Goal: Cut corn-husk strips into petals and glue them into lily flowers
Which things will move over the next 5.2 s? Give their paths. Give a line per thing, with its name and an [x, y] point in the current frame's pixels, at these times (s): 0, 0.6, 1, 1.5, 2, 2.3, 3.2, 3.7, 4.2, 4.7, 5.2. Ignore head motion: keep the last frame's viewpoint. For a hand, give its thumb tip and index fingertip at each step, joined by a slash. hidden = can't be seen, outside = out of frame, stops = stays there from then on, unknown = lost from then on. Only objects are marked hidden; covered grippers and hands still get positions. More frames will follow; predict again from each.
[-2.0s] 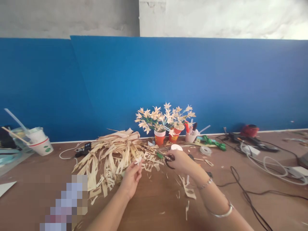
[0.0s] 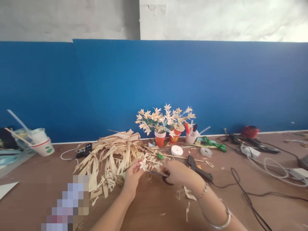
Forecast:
black-handled scissors: [164, 175] [161, 182] [161, 182] [161, 182] [161, 182] [161, 182] [161, 182] [161, 182] [161, 182] [161, 182] [159, 181]
small corn-husk lily flower: [143, 165] [147, 168] [148, 169] [149, 171] [151, 174] [152, 174] [147, 168] [161, 151] [166, 154] [165, 153] [166, 155]
left hand: [146, 167]/[144, 167] [148, 171]/[146, 171] [149, 172]/[148, 173] [150, 173]/[150, 173] [152, 176]/[151, 177] [152, 176]/[150, 178] [145, 169]/[146, 171] [147, 168]/[146, 169] [144, 164]/[143, 169] [140, 164]/[141, 168] [147, 169]/[148, 179]
right hand: [169, 178]/[164, 177] [151, 172]/[154, 176] [152, 172]/[154, 172] [152, 167]/[153, 168] [151, 171]/[149, 170] [152, 171]/[151, 173] [148, 170]/[151, 172] [165, 152]/[165, 156] [171, 155]/[169, 157] [170, 155]/[168, 156] [167, 188]/[160, 177]

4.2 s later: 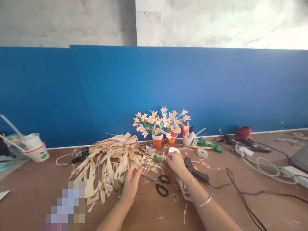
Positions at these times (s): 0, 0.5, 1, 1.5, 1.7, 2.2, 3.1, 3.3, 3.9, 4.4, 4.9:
black-handled scissors: [157, 182] [157, 182] [156, 183] [155, 179] [156, 175] [156, 172] [140, 179] [140, 180] [149, 171] [154, 167] [154, 168]
wide corn-husk strip: hidden hidden hidden hidden [118, 161] [123, 161] [126, 165] [126, 165] [130, 166] [139, 167] [134, 169]
left hand: [141, 167]/[141, 172] [138, 168]/[139, 172] [144, 172]/[145, 182] unknown
right hand: [169, 157]/[167, 160] [167, 157]/[165, 158] [164, 191]/[158, 179] [164, 182]/[158, 178] [163, 179]/[159, 178] [157, 179]/[155, 171] [134, 181]/[139, 179] [134, 180]/[139, 179] [141, 172]/[145, 165] [148, 168]/[149, 163] [144, 168]/[148, 167]

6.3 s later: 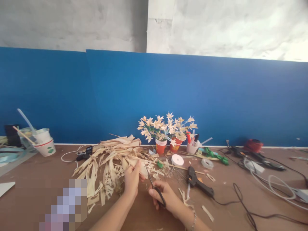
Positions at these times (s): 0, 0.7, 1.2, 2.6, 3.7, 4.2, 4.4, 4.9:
black-handled scissors: [154, 187] [154, 185] [157, 187] [159, 190] stops
left hand: [140, 160]/[142, 169] [141, 159]/[142, 169] [144, 160]/[142, 170] [148, 164]/[144, 174] [145, 163]/[141, 173] stops
right hand: [149, 191]/[151, 194] [150, 190]/[153, 194] [153, 192]/[156, 196] [156, 198]/[160, 200] [156, 201]/[159, 202] stops

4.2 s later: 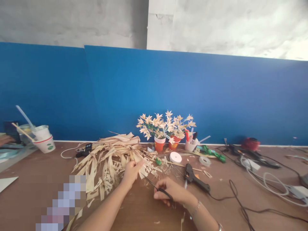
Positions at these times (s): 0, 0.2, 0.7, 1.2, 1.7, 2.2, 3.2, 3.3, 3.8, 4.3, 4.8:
black-handled scissors: [157, 188] [157, 188] [157, 187] [157, 184] [157, 184] [156, 184] [156, 184] [156, 184] [157, 181] [158, 183] [159, 179]
left hand: [144, 160]/[139, 170] [144, 160]/[140, 169] [143, 159]/[141, 168] [141, 157]/[141, 165] [141, 157]/[142, 163] [141, 156]/[142, 161] [141, 158]/[142, 161] [141, 158]/[142, 161] [142, 158]/[141, 162] [140, 158]/[139, 163] [144, 159]/[142, 161]
right hand: [154, 197]/[157, 198] [153, 197]/[157, 198] [153, 196]/[157, 197] [153, 192]/[157, 193] [153, 192]/[157, 193] [152, 191]/[157, 192] [150, 190]/[155, 190] [150, 190]/[155, 190] [152, 187]/[156, 188] [154, 190]/[157, 191] [155, 184]/[157, 186]

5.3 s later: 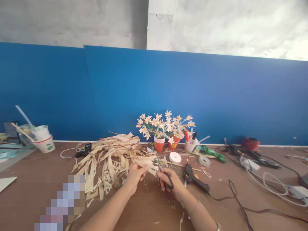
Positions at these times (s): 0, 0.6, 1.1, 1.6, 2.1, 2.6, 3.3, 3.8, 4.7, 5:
black-handled scissors: [162, 172] [162, 174] [161, 173] [161, 174] [156, 182] [155, 182] [155, 182] [156, 181] stops
wide corn-husk strip: [146, 164] [149, 166] [149, 167] [144, 160] [139, 159] [136, 159] [139, 161] [139, 161] [141, 160] [141, 160]
left hand: [151, 165]/[147, 169] [155, 174]/[154, 173] [157, 178]/[157, 172] [148, 164]/[146, 167] [143, 161]/[140, 162] [141, 158]/[139, 162] [145, 160]/[143, 165] stops
right hand: [157, 174]/[159, 178] [154, 177]/[158, 179] [155, 174]/[157, 179] [154, 176]/[156, 179] [151, 188]/[154, 189] [150, 189]/[155, 191] [149, 188]/[153, 189] [150, 186]/[155, 190] [152, 189]/[156, 191] [153, 190]/[157, 192]

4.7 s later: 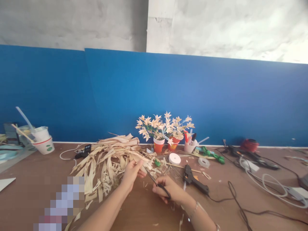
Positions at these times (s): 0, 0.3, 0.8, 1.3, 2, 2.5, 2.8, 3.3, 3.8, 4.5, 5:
right hand: [151, 190]/[155, 193] [153, 191]/[156, 193] [153, 193]/[157, 195] [153, 195]/[156, 196] [154, 196]/[156, 198] [154, 196]/[157, 198] [154, 194]/[157, 197] [152, 193]/[155, 194] [151, 192]/[154, 193] stops

